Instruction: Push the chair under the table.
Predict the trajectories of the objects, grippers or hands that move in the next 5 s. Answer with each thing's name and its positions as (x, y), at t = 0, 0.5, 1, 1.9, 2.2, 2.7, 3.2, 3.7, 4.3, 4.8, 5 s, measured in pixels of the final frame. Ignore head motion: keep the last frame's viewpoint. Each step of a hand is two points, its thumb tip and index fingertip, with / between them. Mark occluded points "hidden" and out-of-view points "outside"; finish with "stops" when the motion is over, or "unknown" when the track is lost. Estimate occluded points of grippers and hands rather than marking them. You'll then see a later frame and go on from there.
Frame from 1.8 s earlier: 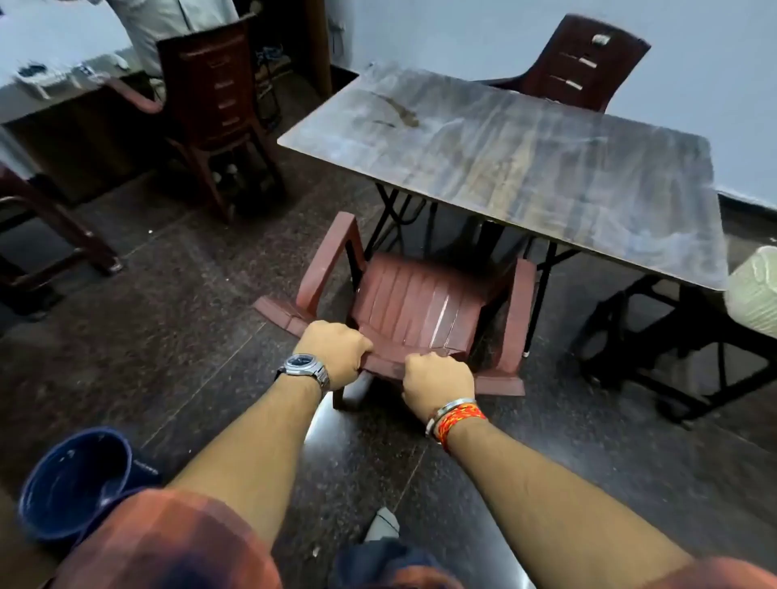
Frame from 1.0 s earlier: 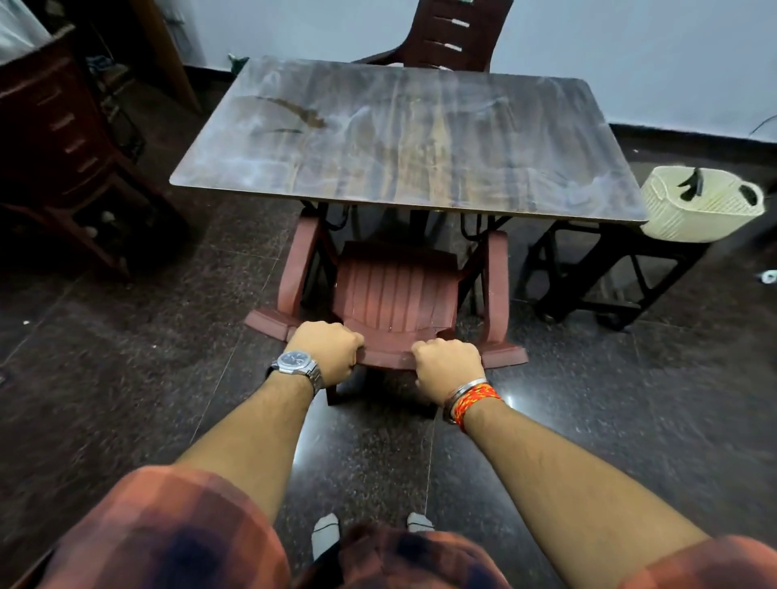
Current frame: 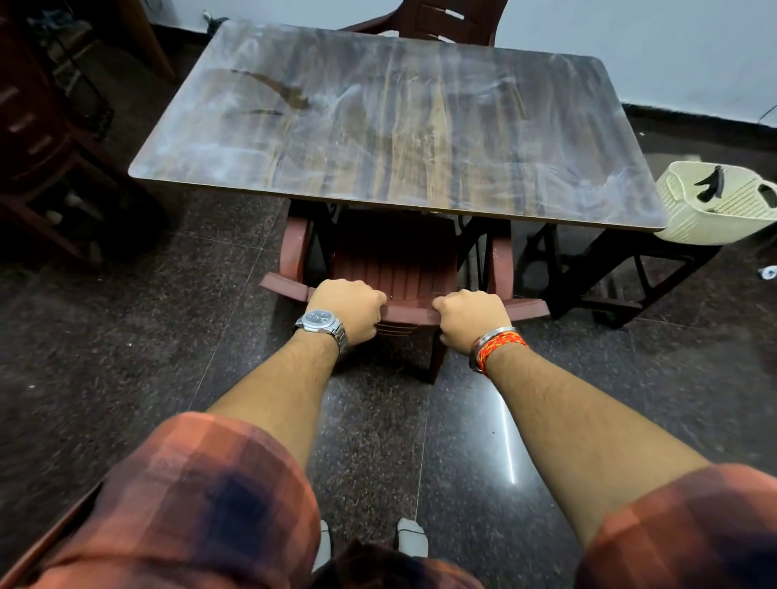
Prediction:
maroon plastic armchair: (396, 279) (395, 281) (397, 276) (429, 129) stops
left hand: (370, 316)/(374, 308) (368, 321)/(372, 311) (396, 337)/(384, 313) outside outside outside outside outside outside outside outside
right hand: (443, 323)/(442, 311) (441, 329)/(441, 317) (433, 335)/(430, 302) outside outside outside outside outside outside outside outside

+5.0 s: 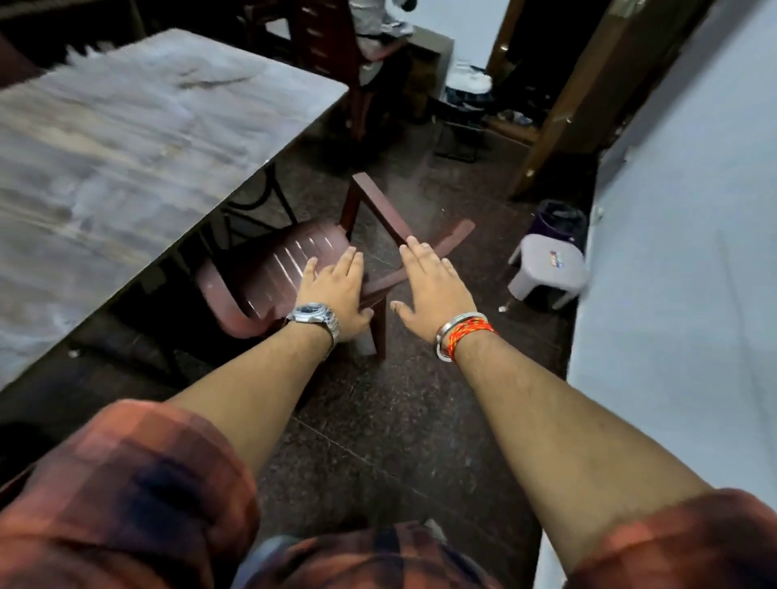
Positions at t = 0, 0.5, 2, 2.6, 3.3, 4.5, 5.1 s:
maroon plastic armchair: (303, 270) (335, 269) (374, 250) (356, 240) (328, 228) (318, 221) (320, 220)
left hand: (372, 308)/(357, 247) (353, 301)/(343, 293) (427, 267)/(419, 268) (404, 258)/(400, 259) (371, 231)/(365, 231) (366, 227)/(358, 223) (372, 225)/(359, 223)
right hand: (394, 301)/(406, 242) (407, 284)/(381, 239) (458, 221)/(450, 224) (436, 211)/(428, 213) (400, 190)/(393, 192) (393, 194)/(383, 189) (401, 201)/(392, 190)

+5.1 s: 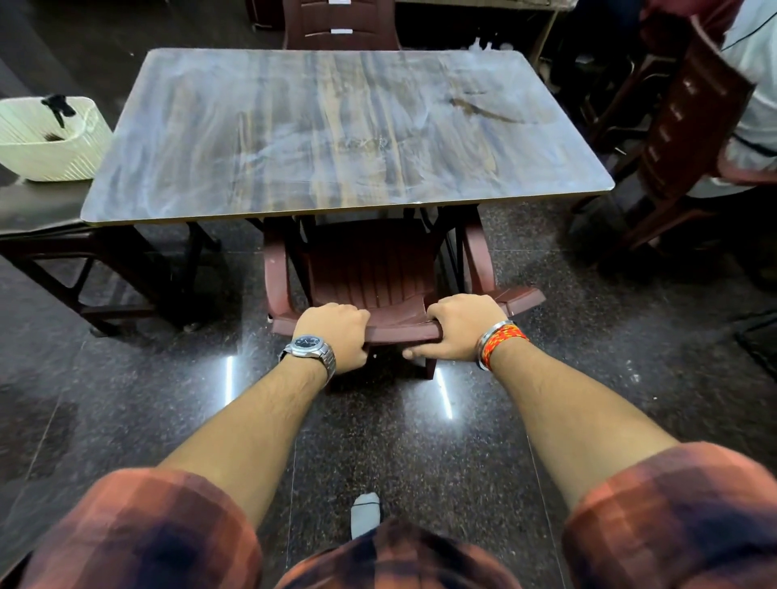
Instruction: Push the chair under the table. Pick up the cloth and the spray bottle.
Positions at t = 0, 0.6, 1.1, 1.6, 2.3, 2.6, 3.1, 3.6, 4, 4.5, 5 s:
maroon plastic armchair: (379, 289) (365, 318) (365, 318) hidden hidden hidden hidden hidden hidden hidden hidden
red and white checkered cloth: hidden hidden (46, 145) (46, 145) (46, 145) (46, 145) (40, 139) (69, 158) (59, 157) (25, 101) (49, 39)
white spray bottle with black trigger: (58, 113) (58, 113) (58, 113) (58, 113) (58, 113) (58, 113) (58, 113) (63, 115) (49, 123) (3, 85) (15, 52)
left hand: (364, 342)/(359, 327) (295, 267)/(269, 264) (148, 259)/(105, 241) outside outside outside (39, 145)/(29, 132) (63, 161)/(45, 160) (39, 146)/(31, 147) (15, 82)/(21, 95) (34, 24)/(40, 29)
right hand: (404, 352)/(440, 330) (326, 255)/(340, 249) (166, 243)/(169, 201) (23, 216)/(42, 179) outside/(18, 115) outside/(20, 118) (45, 112)/(70, 111) (56, 105)/(67, 106) (55, 96)/(64, 104) outside/(26, 52) outside

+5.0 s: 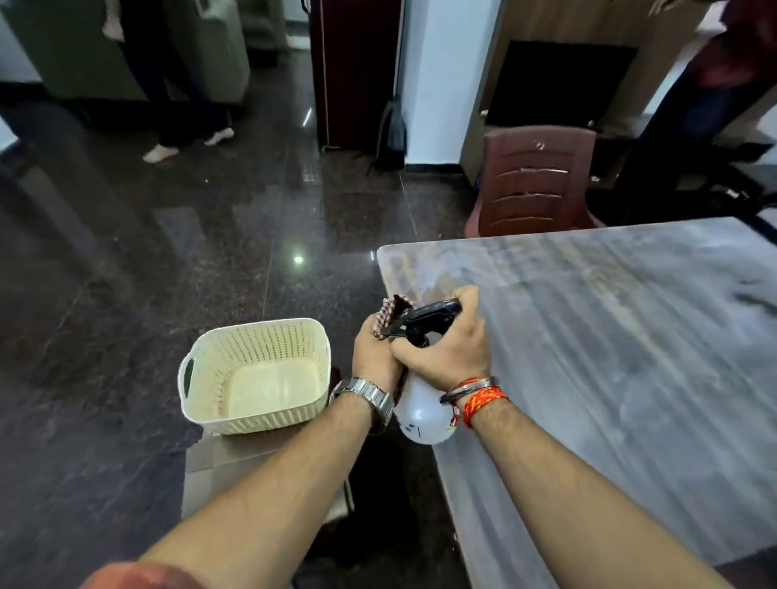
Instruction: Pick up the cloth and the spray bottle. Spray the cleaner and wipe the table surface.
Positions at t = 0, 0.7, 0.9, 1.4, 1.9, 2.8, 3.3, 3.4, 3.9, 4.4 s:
red and white checkered cloth: (391, 318) (481, 357) (494, 364) (483, 387) (504, 380) (469, 341) (402, 301) (400, 289) (466, 252) (443, 253)
white spray bottle with black trigger: (425, 389) (523, 426) (524, 436) (574, 417) (608, 396) (568, 379) (534, 355) (531, 347) (589, 325) (596, 327)
left hand: (411, 320)/(409, 321) (506, 360)/(509, 358) (493, 347)/(504, 352) (481, 364)/(491, 369) (507, 359)/(503, 361) (500, 344)/(483, 322) (437, 292)/(421, 280) (434, 279)/(419, 266) (500, 252)/(490, 239) (477, 254)/(461, 241)
right hand: (395, 336)/(445, 301) (515, 375)/(540, 322) (548, 361)/(533, 337) (564, 344)/(560, 353) (594, 332)/(587, 337) (541, 320)/(538, 323) (508, 294)/(507, 297) (508, 288)/(509, 291) (580, 270)/(579, 274) (583, 272)/(578, 278)

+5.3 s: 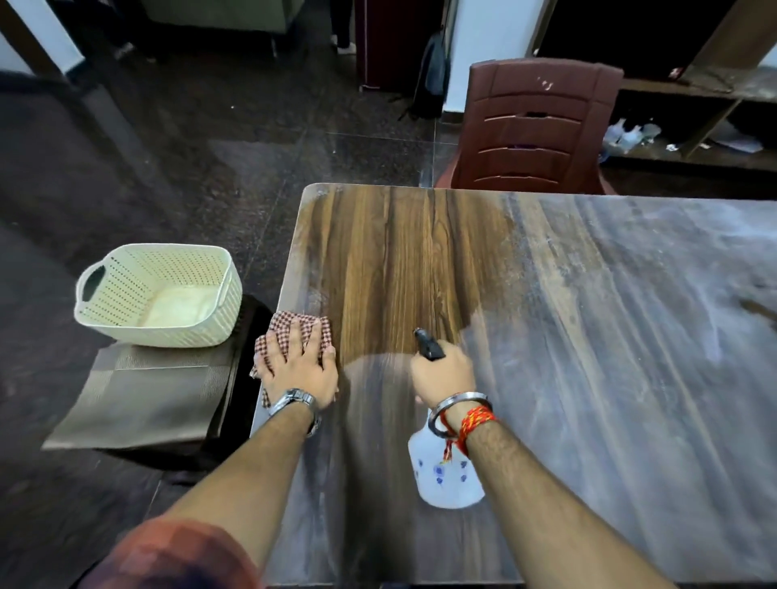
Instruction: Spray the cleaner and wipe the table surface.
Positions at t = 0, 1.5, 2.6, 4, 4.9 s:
red and white checkered cloth: (293, 346) (322, 510) (314, 262) (412, 523) (492, 314)
white spray bottle with black trigger: (443, 447) outside (384, 380) outside (595, 425)
left hand: (328, 347)/(316, 321) (371, 539)/(367, 483) (346, 266)/(342, 248) (463, 543)/(453, 488) (527, 327)/(517, 300)
right hand: (417, 363)/(414, 367) outside (385, 304)/(389, 312) (613, 586)/outside (581, 346)/(583, 350)

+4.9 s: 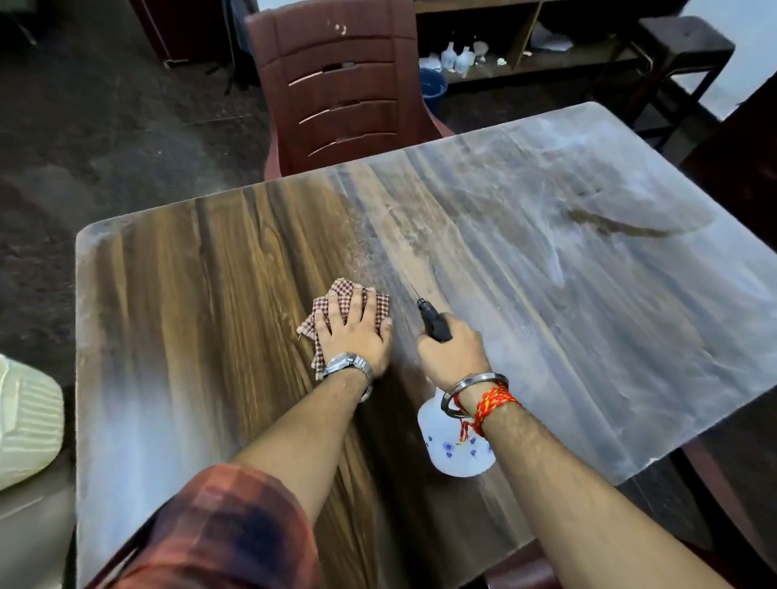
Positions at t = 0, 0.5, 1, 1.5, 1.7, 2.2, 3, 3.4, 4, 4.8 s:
red and white checkered cloth: (347, 316) (333, 204) (346, 218) (399, 363) (423, 462) (337, 550) (481, 480) (557, 477) (712, 392) (768, 345)
white spray bottle with black trigger: (455, 415) (429, 336) (437, 345) (493, 468) (525, 571) outside outside outside outside outside
left hand: (385, 317)/(370, 289) (363, 208)/(355, 190) (378, 227)/(371, 208) (436, 390)/(437, 353) (471, 498)/(466, 449) (391, 547)/(365, 497) (534, 473)/(497, 436) (604, 466)/(563, 433) (759, 402)/(735, 367) outside/(766, 314)
right hand: (425, 335)/(427, 340) (406, 266)/(405, 272) (421, 270)/(419, 271) (467, 381)/(461, 379) (489, 462)/(487, 469) outside (727, 518)/(747, 545) outside outside outside

